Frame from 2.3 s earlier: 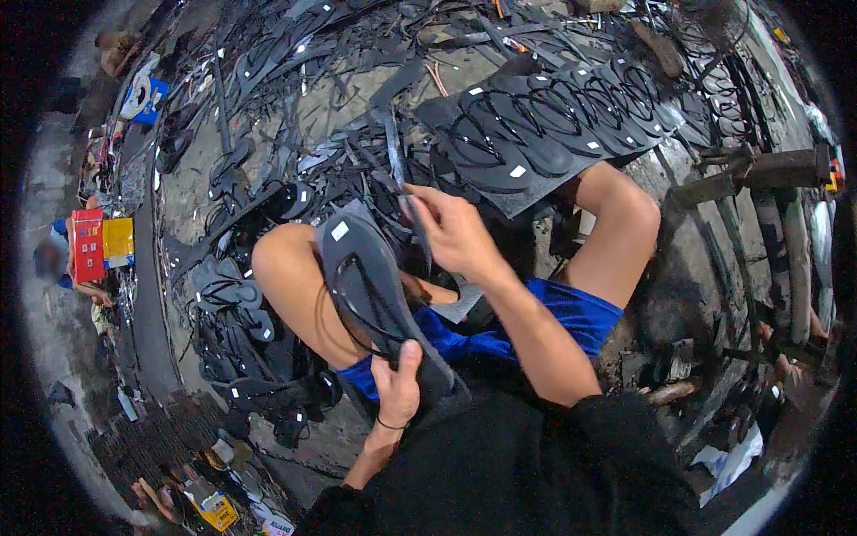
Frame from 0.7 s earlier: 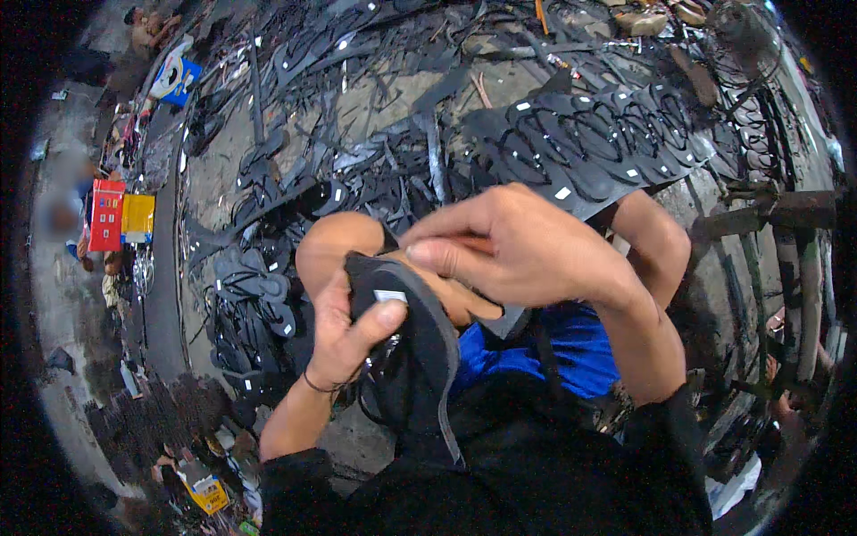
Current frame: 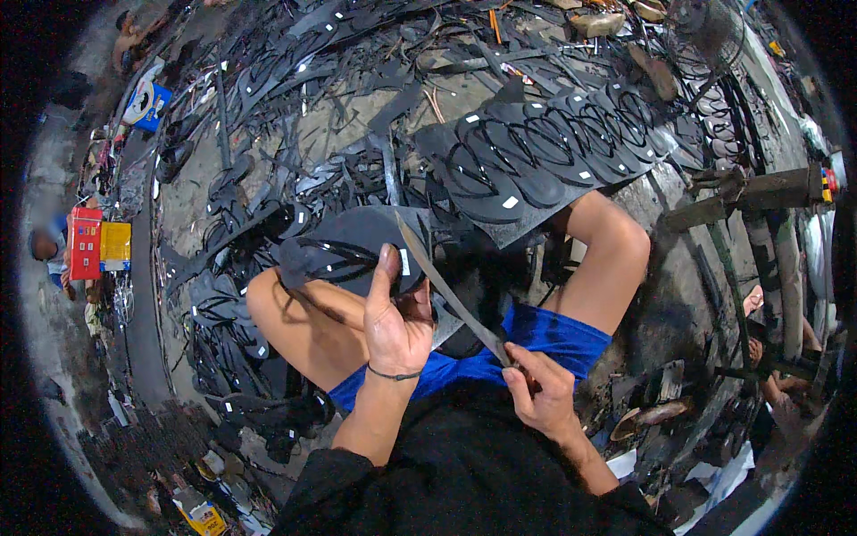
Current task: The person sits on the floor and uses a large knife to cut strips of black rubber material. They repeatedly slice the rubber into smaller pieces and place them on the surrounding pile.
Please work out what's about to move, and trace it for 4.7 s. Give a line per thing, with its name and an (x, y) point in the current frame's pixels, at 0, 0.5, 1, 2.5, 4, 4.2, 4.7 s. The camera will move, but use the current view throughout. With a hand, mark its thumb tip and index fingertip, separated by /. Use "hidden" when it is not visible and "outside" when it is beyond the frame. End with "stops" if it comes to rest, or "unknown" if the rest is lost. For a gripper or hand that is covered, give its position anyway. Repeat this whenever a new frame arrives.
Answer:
large curved knife with orange handle: (455, 306) (394, 311) (349, 225) (427, 286) (576, 264) (540, 272) (455, 235)
black rubber sheet of flip-flops: (546, 154) (546, 154) (546, 154) (546, 154) (532, 154) (523, 163) (514, 161)
black flip-flop: (351, 252) (352, 322) (388, 361) (324, 313) hidden hidden hidden
black flip-flop: (475, 174) (475, 174) (475, 174) (475, 174) (447, 169) (410, 184) (400, 209)
black flip-flop: (516, 163) (516, 163) (516, 163) (516, 163) (494, 156) (459, 168) (453, 183)
black flip-flop: (556, 150) (556, 150) (556, 150) (556, 150) (533, 151) (512, 158) (500, 161)
left hand: (382, 256)/(394, 246) (401, 356)/(387, 323) (384, 388)/(389, 346) (400, 453)/(391, 412) (491, 196)/(500, 191) (426, 200)/(440, 200) (408, 227)/(419, 226)
right hand: (507, 372)/(512, 347) (463, 367)/(466, 342) (373, 317)/(383, 289) (444, 314)/(431, 243) (546, 338)/(546, 315) (530, 345)/(532, 323) (482, 307)/(498, 296)

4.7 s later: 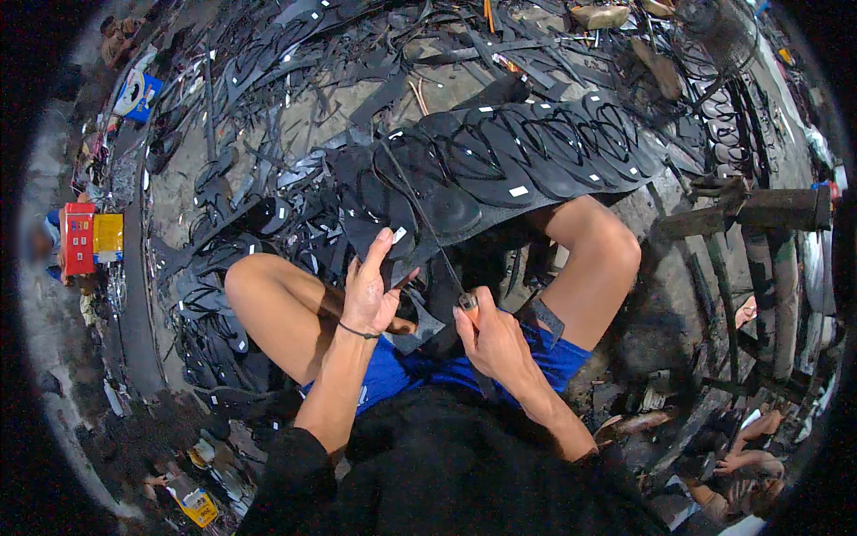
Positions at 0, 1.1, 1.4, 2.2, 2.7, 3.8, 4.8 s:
large curved knife with orange handle: (434, 239) (393, 203) (382, 194) (377, 380) (314, 346) (429, 330) (370, 364)
black flip-flop: (372, 214) (346, 248) (241, 253) (304, 397) (312, 408) (297, 294) (320, 356)
left hand: (383, 230)/(395, 229) (376, 289)/(388, 277) (237, 362)/(203, 329) (267, 343)/(279, 323) (315, 360)/(315, 331) (307, 295)/(323, 269) (322, 375)/(344, 363)
right hand: (458, 314)/(476, 303) (375, 217)/(385, 201) (380, 211)/(391, 209) (447, 419)/(442, 395) (411, 381)/(407, 353) (471, 381)/(478, 358) (443, 396)/(431, 375)

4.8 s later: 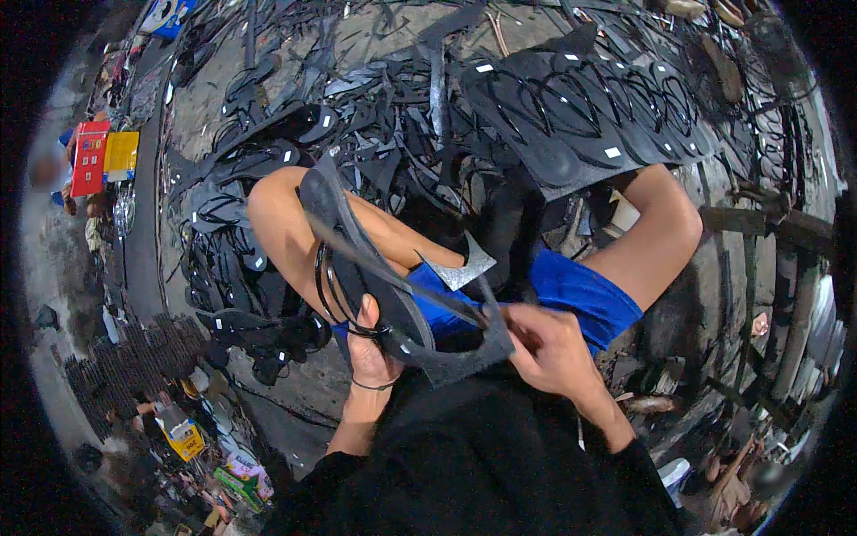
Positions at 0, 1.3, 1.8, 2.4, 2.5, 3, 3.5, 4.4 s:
large curved knife with orange handle: (422, 291) (410, 210) (403, 286) (371, 262) (362, 261) (490, 219) (455, 282) (570, 164)
black flip-flop: (368, 275) (341, 317) (361, 341) (390, 348) (385, 352) (376, 221) (366, 224) (222, 180)
left hand: (360, 300)/(386, 289) (284, 224)/(304, 203) (320, 265)/(330, 236) (411, 289)/(414, 257) (426, 289)/(427, 250) (380, 220)/(426, 199) (372, 234)/(398, 217) (316, 178)/(313, 133)
right hand: (500, 336)/(490, 311) (486, 294)/(489, 254) (487, 330)/(494, 294) (476, 281)/(470, 243) (464, 262)/(446, 229) (502, 256)/(493, 189) (520, 352)/(535, 318) (562, 244)/(561, 217)

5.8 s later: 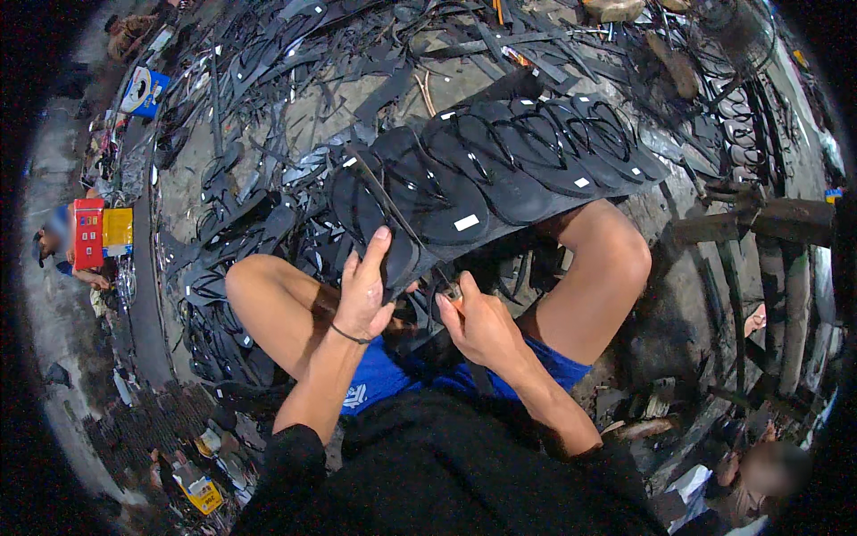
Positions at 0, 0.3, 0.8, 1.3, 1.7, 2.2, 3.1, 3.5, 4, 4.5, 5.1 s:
large curved knife with orange handle: (410, 234) (419, 215) (390, 198) (357, 178) (377, 373) (292, 279) (365, 377) (306, 340) (253, 335) (458, 257) (415, 327)
black rubber sheet of flip-flops: (495, 167) (503, 176) (513, 179) (523, 166) stops
black flip-flop: (375, 221) (396, 237) (391, 242) (308, 278) (307, 319) (304, 332) (284, 390) (297, 395) (315, 404) (300, 270) (341, 316)
black flip-flop: (431, 190) (453, 203) (452, 208) (459, 201) stops
left hand: (384, 229)/(401, 237) (405, 244)/(425, 252) (401, 246)/(419, 252) (327, 316)/(347, 302) (313, 348)/(336, 351) (304, 347)/(331, 351) (241, 326)/(251, 314) (282, 345)/(280, 325) (304, 351)/(300, 320) (339, 273)/(340, 251) (379, 339)/(379, 313)
right hand: (441, 302)/(459, 290) (447, 292)/(459, 275) (443, 245)/(441, 219) (390, 234)/(396, 225) (444, 411)/(436, 386) (350, 318)/(343, 288) (431, 420)/(428, 396) (390, 384)/(388, 355) (306, 332)/(318, 309) (505, 337)/(513, 308) (466, 388)/(475, 365)

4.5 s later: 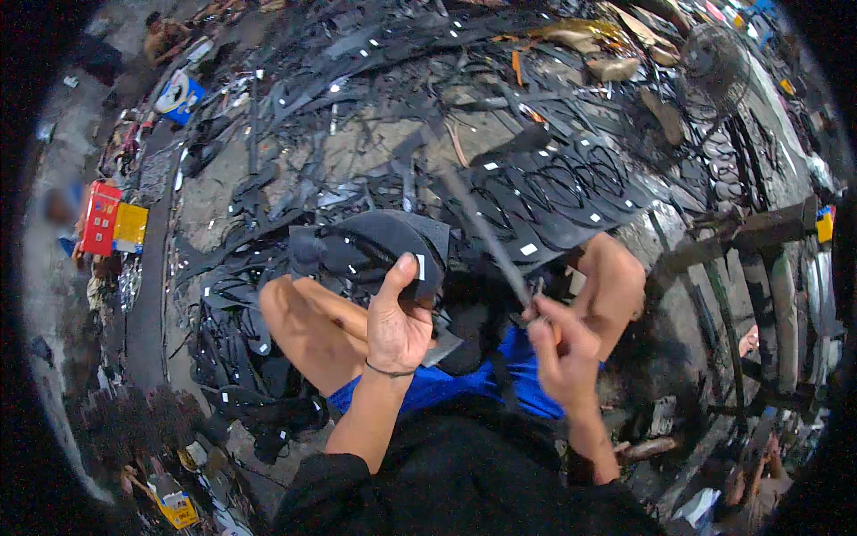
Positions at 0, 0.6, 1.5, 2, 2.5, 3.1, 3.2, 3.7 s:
large curved knife with orange handle: (498, 257) (452, 325) (400, 360) (385, 346) (344, 287) (443, 328) (459, 350) (398, 346)
black flip-flop: (368, 255) (385, 312) (346, 388) (372, 401) (365, 348) (364, 289) (369, 291) (370, 335)
left hand: (400, 263)/(400, 248) (418, 337)/(418, 315) (307, 315)/(322, 301) (379, 360)/(379, 327) (404, 340)/(382, 290) (368, 283)/(397, 277) (367, 287)/(389, 276) (371, 347)/(375, 330)
right hand: (535, 323)/(541, 298) (497, 379)/(504, 360) (473, 395)/(470, 371) (482, 381)/(482, 350) (449, 316)/(418, 278) (488, 386)/(496, 360) (501, 404)/(508, 380) (454, 380)/(454, 364)

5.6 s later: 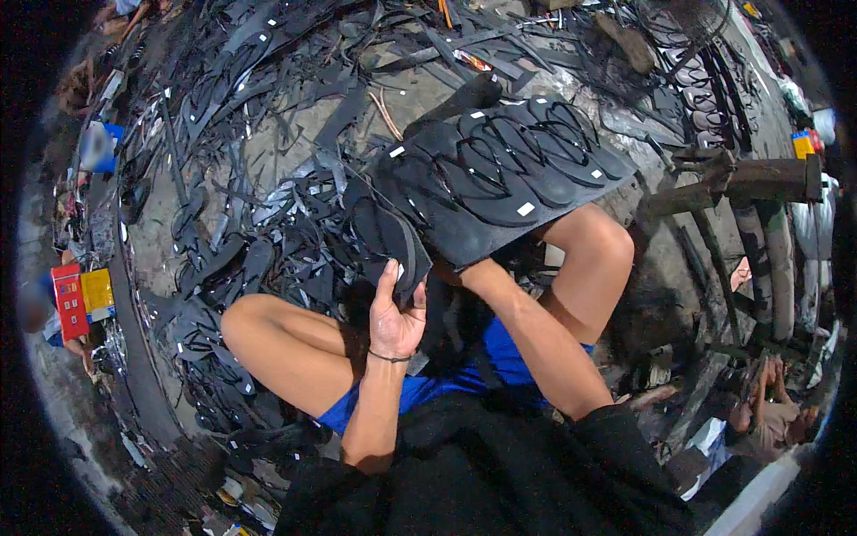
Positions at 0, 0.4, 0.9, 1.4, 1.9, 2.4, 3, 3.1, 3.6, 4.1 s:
large curved knife with orange handle: (395, 214) (384, 278) (370, 376) (371, 404) (324, 398) (312, 259) (433, 344) (442, 354) (343, 373) (322, 350)
black flip-flop: (386, 234) (333, 292) (310, 439) (339, 445) (355, 452) (310, 387) (316, 311) (333, 336) (332, 373) (326, 370)
left hand: (383, 264)/(394, 256) (375, 371)/(346, 330) (243, 389)/(241, 369) (283, 400)/(274, 371) (331, 407)/(320, 371) (344, 429)/(320, 397) (315, 311)/(321, 287) (333, 342)/(341, 312) (345, 387)/(353, 366) (323, 388)/(350, 375)
right hand: (421, 258)/(420, 242) (353, 213)/(366, 198) (450, 402)/(443, 383) (445, 418)/(438, 403) (408, 407)/(398, 382) (408, 352)/(373, 301) (489, 397)/(494, 377) (497, 405)/(504, 384) (411, 399)/(403, 378) (388, 372)/(378, 348)

